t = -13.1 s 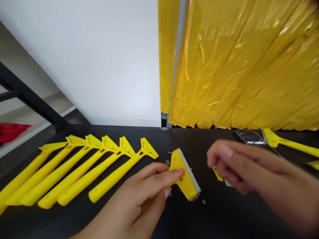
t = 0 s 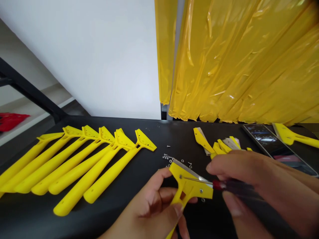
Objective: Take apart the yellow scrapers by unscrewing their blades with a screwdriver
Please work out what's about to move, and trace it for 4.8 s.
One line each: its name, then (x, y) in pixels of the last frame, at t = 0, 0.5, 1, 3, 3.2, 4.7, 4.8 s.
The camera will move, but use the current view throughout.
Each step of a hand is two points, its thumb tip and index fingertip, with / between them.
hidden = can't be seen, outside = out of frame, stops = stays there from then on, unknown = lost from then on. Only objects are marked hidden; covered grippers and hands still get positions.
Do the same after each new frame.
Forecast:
yellow scraper: (178, 204) (179, 205) (179, 204) (174, 197) (169, 185) (152, 170) (152, 169)
yellow blade clamp plate: hidden hidden hidden hidden (186, 175) (204, 164) (204, 164)
steel scraper blade: (192, 172) (192, 172) (193, 172) (186, 162) (193, 169) (212, 143) (210, 142)
left hand: (189, 202)/(182, 178) (190, 201)/(183, 176) (190, 203)/(184, 178) (182, 189)/(183, 175) (165, 192)/(188, 172) (149, 183)/(172, 170) (152, 180)/(172, 169)

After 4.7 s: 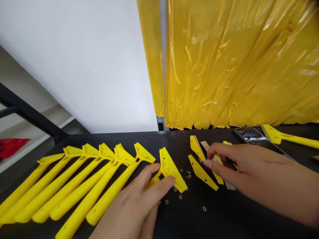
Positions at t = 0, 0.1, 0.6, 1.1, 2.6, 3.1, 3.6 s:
yellow scraper: (120, 182) (120, 182) (120, 182) (120, 182) (120, 182) (120, 182) (125, 158)
yellow scraper: (152, 183) (152, 181) (149, 167) (144, 166) (128, 205) (128, 205) (147, 167)
yellow scraper: hidden hidden outside outside hidden (217, 199) (209, 179)
left hand: (151, 196)/(172, 180) (153, 193)/(172, 179) (151, 166)/(150, 148) (150, 164)/(152, 148) unknown
right hand: (212, 162)/(212, 161) (210, 160)/(211, 163) (201, 165)/(209, 169) (201, 164)/(208, 167) unknown

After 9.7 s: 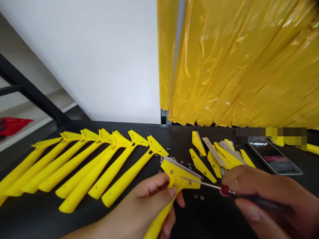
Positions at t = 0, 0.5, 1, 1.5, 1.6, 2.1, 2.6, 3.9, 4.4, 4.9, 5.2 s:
yellow scraper: (169, 196) (172, 200) (171, 204) (176, 202) (175, 202) (176, 203) (178, 207) (174, 201) stops
screwdriver with dark red handle: hidden hidden hidden (205, 175) (202, 176) (211, 168) (211, 170) (210, 171) (204, 172) (208, 168) (210, 171)
left hand: (179, 183)/(180, 201) (185, 188)/(188, 186) (186, 193)/(186, 183) (183, 197)/(181, 187) (183, 197)/(182, 186) (188, 195)/(188, 182) (189, 205)/(188, 179) (186, 199)/(180, 172) (184, 198)/(180, 170) (182, 196)/(180, 167) (185, 200)/(183, 172)

